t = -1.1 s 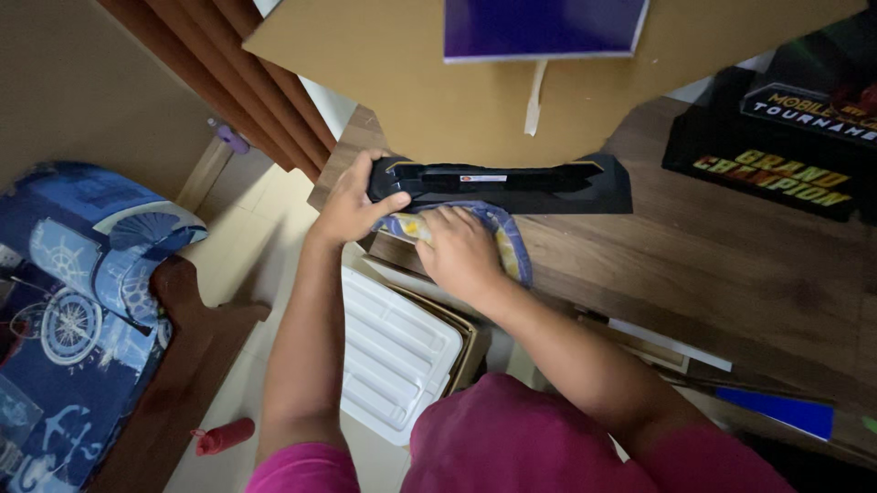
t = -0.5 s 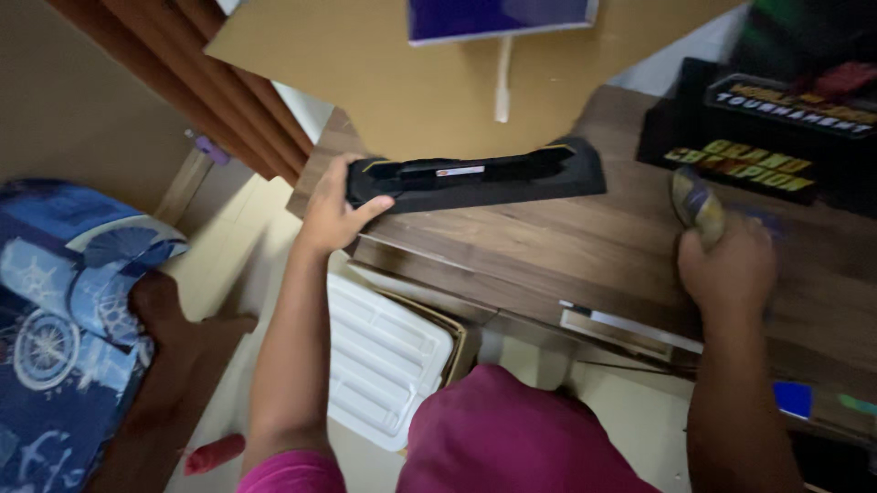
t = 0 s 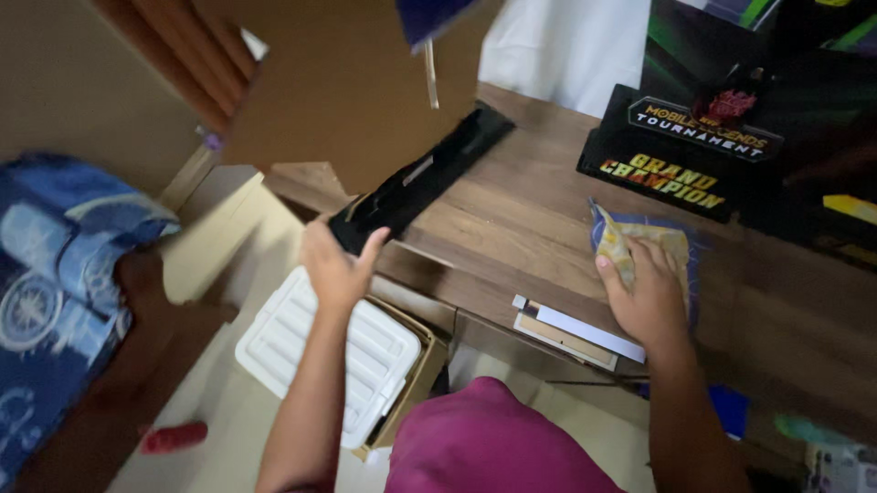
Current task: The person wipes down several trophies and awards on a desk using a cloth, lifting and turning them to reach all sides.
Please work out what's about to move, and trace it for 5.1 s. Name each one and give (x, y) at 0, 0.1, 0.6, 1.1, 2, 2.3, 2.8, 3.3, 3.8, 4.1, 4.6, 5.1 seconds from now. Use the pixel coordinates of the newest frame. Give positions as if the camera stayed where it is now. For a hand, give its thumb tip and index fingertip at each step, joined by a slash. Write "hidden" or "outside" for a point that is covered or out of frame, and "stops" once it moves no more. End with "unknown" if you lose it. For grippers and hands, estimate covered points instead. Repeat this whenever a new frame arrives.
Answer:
SK Cup 2025 champion trophy with black base: (377, 110) (381, 119) (435, 146) (451, 131) (434, 55) (451, 30) (455, 27) (458, 29) (455, 28) stops
yellow checked cloth with blue border: (647, 255) (641, 255) (624, 263) (616, 279) (616, 279) (616, 279) (616, 279) (616, 279) (616, 279) (616, 279) (616, 279) (599, 271)
left hand: (385, 230)/(333, 216) (399, 233)/(349, 227) (492, 257)/(423, 224) (460, 231)/(442, 220) (374, 116)/(339, 64) (385, 100)/(342, 46) (392, 97)/(347, 53) (389, 96)/(347, 57) (390, 99)/(340, 57) (391, 116)/(341, 83) (479, 240)/(468, 189) (572, 293)/(595, 220)
right hand: (599, 259)/(625, 236) (594, 258)/(620, 235) (571, 270)/(597, 246) (515, 285)/(554, 231) (505, 177)/(537, 147) (519, 157)/(548, 138) (527, 147)/(552, 125) (512, 150)/(554, 133) (506, 147)/(560, 125) (463, 186)/(520, 167) (464, 290)/(478, 265) (603, 325)/(627, 289)

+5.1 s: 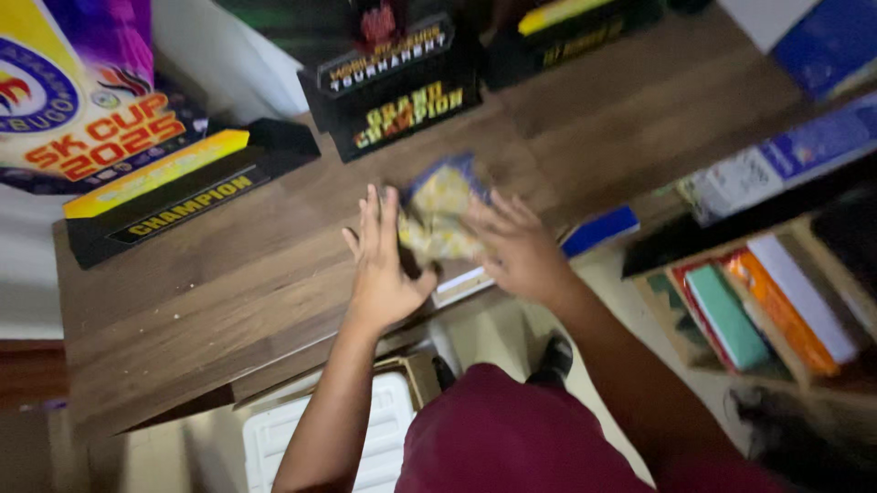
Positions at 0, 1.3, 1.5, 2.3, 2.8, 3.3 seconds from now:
yellow checked cloth with blue border: (443, 212) (350, 248) stops
stack of white papers: (459, 281) (459, 281) (459, 281) (518, 256) (520, 287) (535, 298)
left hand: (426, 259)/(385, 192) (464, 246)/(453, 239) (471, 227)/(456, 217) (467, 260)/(451, 257) (489, 294)/(489, 285) (507, 317)/(497, 310)
right hand: (476, 254)/(465, 212) (591, 203)/(570, 186) (589, 203)/(569, 185) (528, 252)/(520, 253) (538, 294)/(530, 299) (526, 276)/(516, 272)

